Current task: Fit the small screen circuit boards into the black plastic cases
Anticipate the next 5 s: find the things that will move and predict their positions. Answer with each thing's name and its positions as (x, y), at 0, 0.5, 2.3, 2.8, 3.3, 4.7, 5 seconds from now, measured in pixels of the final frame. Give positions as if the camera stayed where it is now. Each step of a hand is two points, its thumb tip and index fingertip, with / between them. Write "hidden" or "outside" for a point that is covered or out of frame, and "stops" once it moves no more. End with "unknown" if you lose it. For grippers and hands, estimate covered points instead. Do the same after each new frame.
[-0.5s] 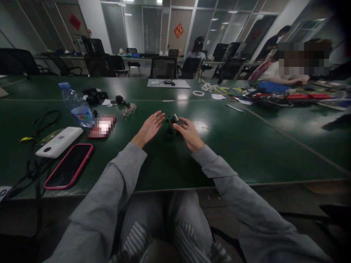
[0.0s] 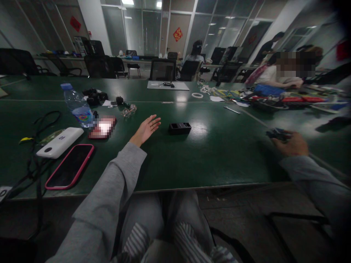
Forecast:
small circuit board with screen: (279, 135) (281, 142) hidden hidden hidden (159, 125) (161, 124)
black plastic case: (179, 129) (179, 129) hidden (162, 132) (163, 132) (162, 126) (163, 124)
left hand: (153, 116)/(157, 115) (152, 117)/(156, 117) (148, 116)/(154, 117) (153, 120)/(157, 120) (155, 121)/(154, 129) (159, 124)/(156, 118) (160, 130)/(157, 119)
right hand: (273, 142)/(285, 132) (230, 120)/(244, 111) unknown

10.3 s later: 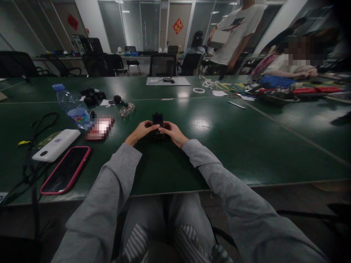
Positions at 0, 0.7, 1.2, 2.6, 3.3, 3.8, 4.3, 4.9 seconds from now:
small circuit board with screen: (158, 124) hidden hidden (156, 126) (150, 125) (150, 122) (148, 120) (153, 122)
black plastic case: (158, 126) (156, 130) (158, 128) (175, 123) (176, 122) (173, 122) (170, 121) (162, 120)
left hand: (158, 126)/(156, 125) (147, 117)/(151, 122) (146, 119)/(150, 123) (155, 127)/(151, 121) (148, 122)/(149, 117) (153, 126)/(148, 119) (150, 119)/(149, 119) (155, 118)/(156, 118)
right hand: (160, 129)/(160, 122) (158, 128)/(159, 126) (157, 134)/(159, 121) (185, 113)/(189, 108) (175, 119)/(180, 115) (173, 124)/(177, 117) (170, 122)/(173, 116) (164, 122)/(165, 117)

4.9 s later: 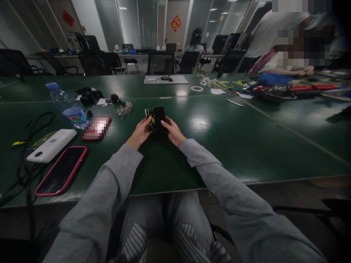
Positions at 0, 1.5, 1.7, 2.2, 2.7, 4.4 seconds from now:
small circuit board with screen: (150, 121) (147, 122) (148, 124) (154, 127) stops
black plastic case: (160, 119) (167, 121) stops
left hand: (152, 117)/(153, 117) (149, 121)/(146, 122) (145, 119)/(144, 124) (145, 117)/(146, 125) (144, 120)/(147, 127) (140, 116)/(144, 126)
right hand: (162, 121)/(162, 116) (166, 122)/(171, 116) (172, 117)/(173, 114) (173, 117)/(173, 114) (169, 120)/(170, 114) (203, 119)/(205, 115)

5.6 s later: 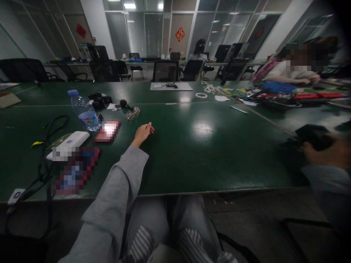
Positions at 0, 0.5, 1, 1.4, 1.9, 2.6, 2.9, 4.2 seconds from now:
small circuit board with screen: (293, 145) hidden hidden hidden hidden (169, 129) stops
black plastic case: hidden hidden (250, 130) (161, 131) (163, 132) (166, 132) stops

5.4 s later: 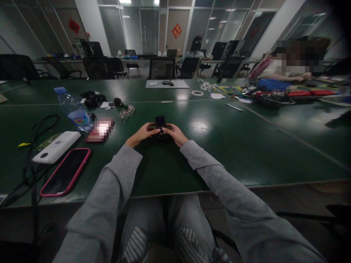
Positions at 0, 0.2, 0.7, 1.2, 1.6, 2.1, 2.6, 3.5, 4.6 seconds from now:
small circuit board with screen: (161, 126) (160, 126) (160, 126) (160, 127) (160, 128) (160, 129) (160, 129) (159, 128) (181, 119)
black plastic case: (161, 129) (160, 128) (160, 128) (159, 130) (158, 131) (184, 105) (175, 121) (172, 124) (172, 124)
left hand: (160, 130)/(157, 124) (160, 129)/(157, 125) (154, 125)/(155, 130) (153, 129)/(154, 132) (152, 129)/(154, 126) (150, 127)/(150, 123) (150, 128)/(151, 124) (150, 128)/(152, 125) (146, 125)/(147, 122)
right hand: (162, 129)/(164, 125) (160, 131)/(162, 125) (159, 133)/(160, 126) (159, 132)/(162, 121) (156, 138)/(157, 124) (178, 118)/(187, 102) (173, 126)/(176, 115) (163, 130)/(164, 121) (180, 121)/(183, 115)

